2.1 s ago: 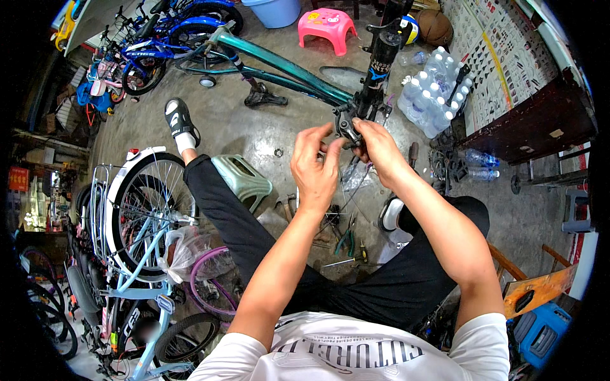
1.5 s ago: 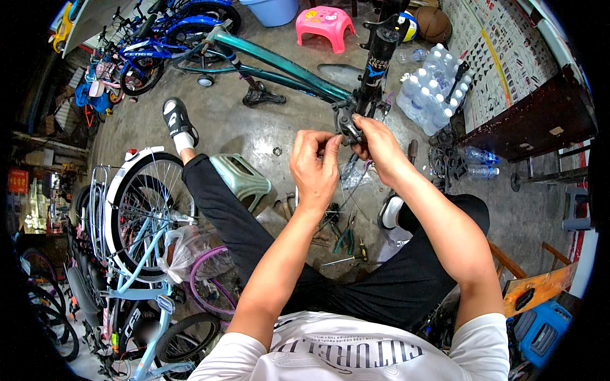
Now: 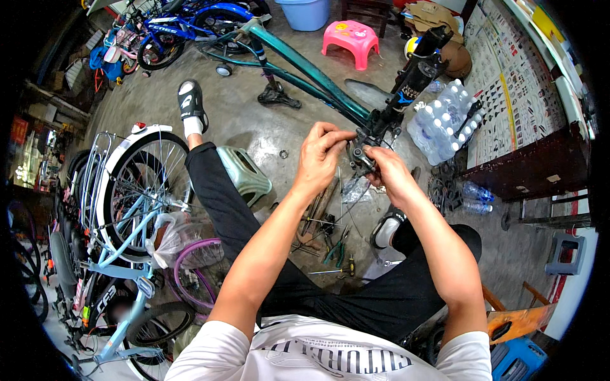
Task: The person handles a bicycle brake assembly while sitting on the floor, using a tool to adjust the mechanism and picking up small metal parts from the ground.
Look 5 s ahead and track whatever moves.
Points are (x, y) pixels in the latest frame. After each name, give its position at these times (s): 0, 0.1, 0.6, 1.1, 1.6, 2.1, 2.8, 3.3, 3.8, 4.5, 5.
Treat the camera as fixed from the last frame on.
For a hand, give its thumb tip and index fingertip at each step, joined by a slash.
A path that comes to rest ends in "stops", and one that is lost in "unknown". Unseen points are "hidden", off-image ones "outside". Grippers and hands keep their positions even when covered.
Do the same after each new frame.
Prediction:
worn dark brake caliper: (360, 157) (363, 154) (368, 148) (363, 149) (374, 245) (403, 240) (393, 245) (397, 211) (412, 211) (420, 178) (420, 178)
yellow and black T-handle hex wrench: hidden hidden hidden hidden hidden hidden (311, 217) (318, 218) (323, 218) (317, 219) (314, 222)
left hand: (346, 146)/(344, 126) (348, 153)/(341, 136) (361, 155)/(354, 151) (353, 166)/(349, 150) (334, 207)/(333, 205) (320, 200)/(318, 198) (298, 202)/(299, 204) (306, 216)/(308, 220) (311, 221)/(311, 225) (307, 225)/(304, 225) (325, 234)/(318, 233)
right hand: (368, 147)/(362, 157) (370, 146)/(364, 158) (377, 138)/(371, 154) (370, 142)/(365, 155) (375, 248)/(380, 242) (405, 245)/(412, 242) (396, 246)/(401, 242) (399, 212)/(404, 216) (411, 212)/(411, 215) (403, 204)/(404, 205) (357, 242)/(361, 242)

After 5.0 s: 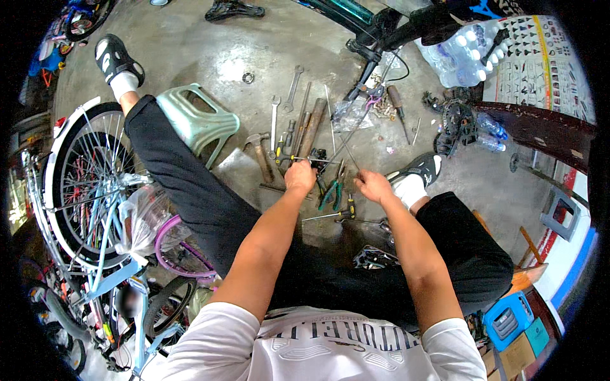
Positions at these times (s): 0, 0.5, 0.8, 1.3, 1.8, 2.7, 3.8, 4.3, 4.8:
black disc brake caliper: (318, 159) hidden hidden hidden (306, 145) (304, 102) (280, 83) stops
yellow and black T-handle hex wrench: (300, 159) (288, 160) hidden hidden hidden (321, 69) stops
small clear plastic bag: (351, 115) (351, 115) (346, 136) (332, 188) stops
black brake cable: (349, 136) (349, 136) (349, 136) (342, 153) (330, 133) (321, 117) (261, 92) (278, 89) (284, 91)
left hand: (315, 171)/(306, 169) (303, 175)/(302, 175) (298, 180)/(294, 175) (305, 177)/(301, 174) (298, 147)/(289, 143) (279, 112)/(279, 111) (252, 96)/(256, 98) (257, 96)/(259, 95) (260, 97)/(262, 97)
right hand: (355, 179)/(360, 177) (371, 132)/(376, 119) (355, 126)/(357, 115) (343, 139)/(346, 132) (349, 125)/(355, 123) (346, 118)/(350, 105) (301, 84)/(305, 72) (310, 83)/(316, 74) (315, 84)/(320, 75)

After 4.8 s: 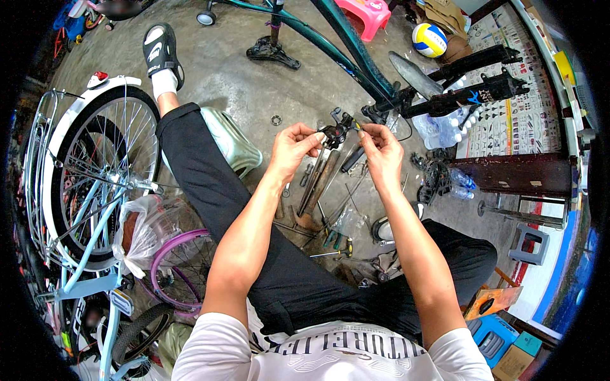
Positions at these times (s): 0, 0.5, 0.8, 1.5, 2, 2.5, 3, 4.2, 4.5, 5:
black disc brake caliper: (335, 131) (333, 133) (331, 134) (333, 133) (338, 134) (341, 136) (344, 137) (330, 138) (322, 137) (304, 140)
black brake cable: (358, 131) (356, 133) (357, 134) (357, 137) (356, 139) (356, 141) (358, 142) (359, 181) stops
left hand: (320, 135)/(319, 136) (321, 132)/(319, 144) (320, 131)/(317, 145) (318, 128)/(320, 147) (327, 134)/(325, 153) (332, 137)/(332, 157) (334, 140)/(334, 158) (320, 140)/(316, 158) (315, 138)/(311, 154) (301, 144)/(295, 159)
right hand: (362, 133)/(365, 128) (359, 138)/(361, 132) (360, 139)/(362, 134) (360, 141)/(362, 136) (357, 140)/(361, 136) (358, 142)/(364, 139) (357, 141)/(362, 143) (347, 142)/(336, 150) (336, 138)/(327, 148) (318, 142)/(309, 152)

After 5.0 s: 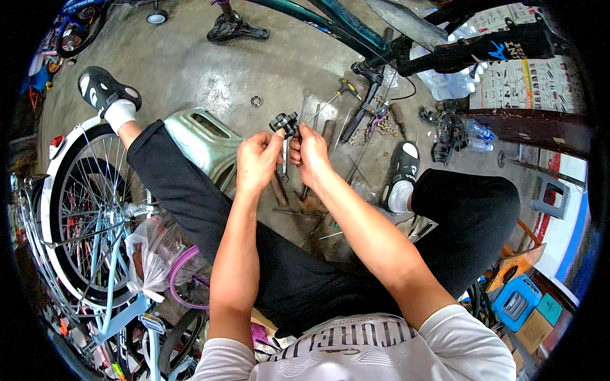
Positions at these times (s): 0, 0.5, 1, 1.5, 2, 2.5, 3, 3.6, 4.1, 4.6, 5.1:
black disc brake caliper: (285, 125) (291, 121) (301, 113) (294, 107) (277, 101) (256, 95) (371, 141) (525, 126) (524, 113) (519, 106) (520, 107)
teal bicycle frame with fork and handlebar: (338, 21) (338, 21) (338, 21) (338, 21) (338, 21) (338, 21) (338, 21) outside outside outside outside
yellow and black T-handle hex wrench: (344, 90) (344, 90) (344, 90) (344, 90) (350, 86) (301, 99) stops
left hand: (281, 132)/(278, 150) (287, 130)/(285, 150) (297, 126)/(296, 142) (292, 110)/(287, 129) (272, 109)/(264, 118) (257, 98)/(246, 111) (354, 137)/(344, 151) (419, 70)/(410, 46) (446, 40)/(439, 35) outside outside
right hand: (303, 121)/(294, 136) (311, 115)/(305, 127) (320, 102)/(314, 117) (320, 102)/(314, 121) (340, 92)/(355, 76) (314, 147)/(312, 130) (363, 163)/(361, 127) (521, 132)/(522, 111) (522, 122)/(523, 100) (517, 110)/(517, 93) (515, 110)/(518, 95)

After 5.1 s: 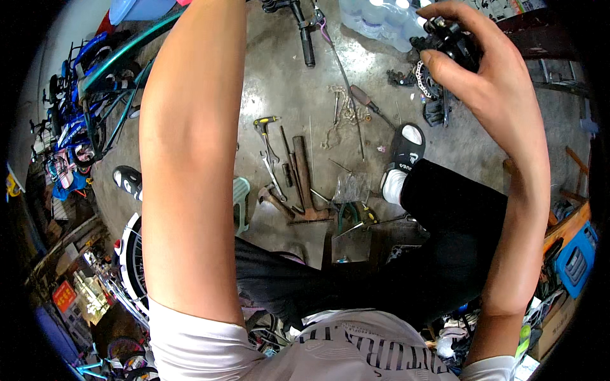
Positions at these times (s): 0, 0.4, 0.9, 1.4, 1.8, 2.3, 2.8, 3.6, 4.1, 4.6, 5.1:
black disc brake caliper: (448, 43) (437, 52) (437, 72) (432, 84) (361, 137) (300, 199) (297, 184) (294, 183) (293, 177) (297, 171) (302, 172)
teal bicycle frame with fork and handlebar: (143, 46) (170, 24) stops
small metal bolt: hidden hidden (330, 127) (313, 126) (273, 199) (268, 199) (264, 182) (264, 185) hidden hidden hidden
left hand: outside (293, 5)/(270, 2) (337, 132)/(331, 127) (327, 128)/(323, 128) (273, 217)/(259, 190) (270, 207)/(261, 193) (269, 192)/(265, 175) (271, 195)/(261, 188) (252, 189)/(248, 174) (270, 176)/(271, 167) (269, 178)/(272, 164)
right hand: (430, 61)/(436, 19) (425, 70)/(424, 23) (428, 91)/(428, 45) (422, 111)/(418, 56) (356, 193)/(330, 99) (286, 219)/(272, 165) (291, 209)/(275, 141) (293, 196)/(282, 139) (295, 198)/(277, 145) (302, 192)/(282, 146) (306, 189)/(290, 143)

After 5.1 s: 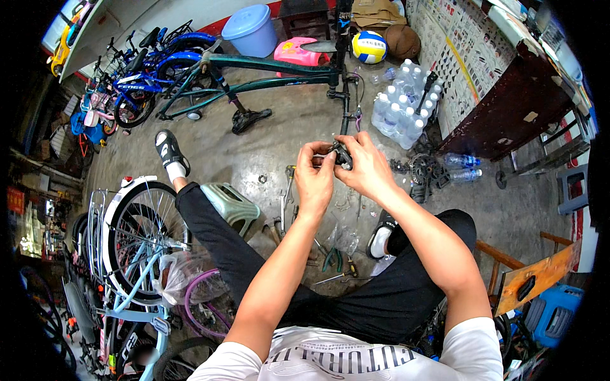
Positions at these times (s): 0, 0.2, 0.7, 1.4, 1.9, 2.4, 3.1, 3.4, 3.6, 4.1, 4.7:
black disc brake caliper: (341, 155) (341, 155) (347, 157) (351, 157) (350, 171) (354, 168) (352, 160) (353, 161) (349, 161) (348, 173) (431, 186)
left hand: (326, 149)/(326, 149) (328, 149)/(326, 148) (332, 148)/(332, 148) (336, 148)/(338, 153) (334, 157)/(340, 170) (335, 150)/(343, 156) (344, 166)/(350, 175) (345, 167)/(351, 179) (343, 168)/(347, 183) (345, 180)/(341, 179) (329, 239)/(324, 236)
right hand: (339, 166)/(341, 138) (341, 167)/(342, 139) (345, 168)/(347, 139) (350, 171)/(353, 140) (347, 184)/(354, 152) (361, 159)/(349, 153) (356, 157)/(354, 145) (357, 158)/(356, 146) (356, 160)/(354, 147) (351, 165)/(348, 163) (428, 191)/(434, 181)

